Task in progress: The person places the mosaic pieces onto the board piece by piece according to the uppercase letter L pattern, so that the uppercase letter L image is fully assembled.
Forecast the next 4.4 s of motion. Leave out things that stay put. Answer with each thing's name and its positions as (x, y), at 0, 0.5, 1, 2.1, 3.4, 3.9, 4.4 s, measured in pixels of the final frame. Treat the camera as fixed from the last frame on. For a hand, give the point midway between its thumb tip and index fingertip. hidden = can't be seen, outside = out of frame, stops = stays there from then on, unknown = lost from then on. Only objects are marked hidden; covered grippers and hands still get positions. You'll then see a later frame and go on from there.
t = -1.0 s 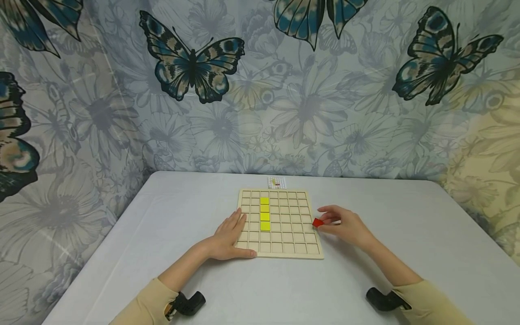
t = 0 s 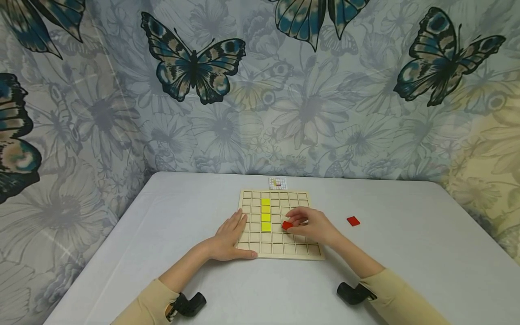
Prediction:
red square mosaic tile: (287, 226) (280, 226) stops
right hand: (294, 225) (287, 227) (284, 228) (286, 227) (340, 215) (355, 220) (355, 223)

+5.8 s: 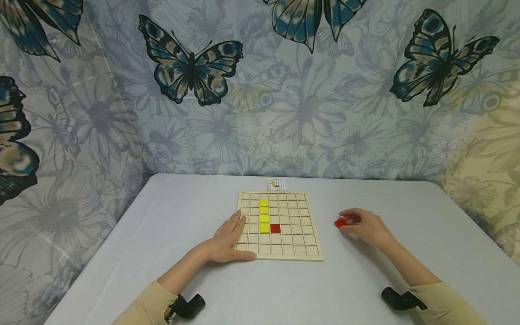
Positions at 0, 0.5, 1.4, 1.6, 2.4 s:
red square mosaic tile: (340, 223) (320, 223) (290, 226) (289, 227) (286, 228)
right hand: (348, 223) (327, 223) (298, 227) (296, 228) (293, 229)

